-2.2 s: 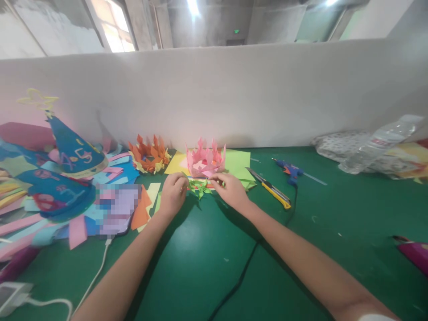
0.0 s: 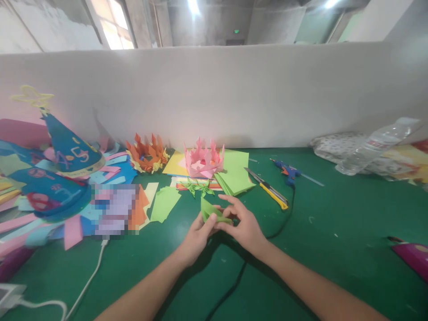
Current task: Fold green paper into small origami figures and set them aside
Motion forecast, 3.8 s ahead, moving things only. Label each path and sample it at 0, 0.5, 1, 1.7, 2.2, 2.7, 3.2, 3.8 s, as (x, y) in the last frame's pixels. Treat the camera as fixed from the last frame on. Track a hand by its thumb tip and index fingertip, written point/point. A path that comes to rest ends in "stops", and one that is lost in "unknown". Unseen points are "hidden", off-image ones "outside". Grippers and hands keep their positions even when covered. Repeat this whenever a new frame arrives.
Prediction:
green paper square: (214, 213) (217, 216) (213, 224) (216, 214) (217, 214) (217, 212) (218, 211) (220, 210)
left hand: (215, 215)/(221, 209) (216, 222)/(215, 210) (208, 209)/(205, 202) (210, 211)/(214, 209) (213, 216)/(205, 212) (215, 216)/(207, 211) (216, 216)/(210, 214) (218, 219)/(211, 210)
right hand: (217, 222)/(218, 197) (228, 202)/(232, 198) (230, 205)/(221, 200) (219, 223)/(216, 219) (223, 211)/(226, 196) (217, 217)/(213, 214) (216, 215)/(213, 214) (219, 208)/(215, 208)

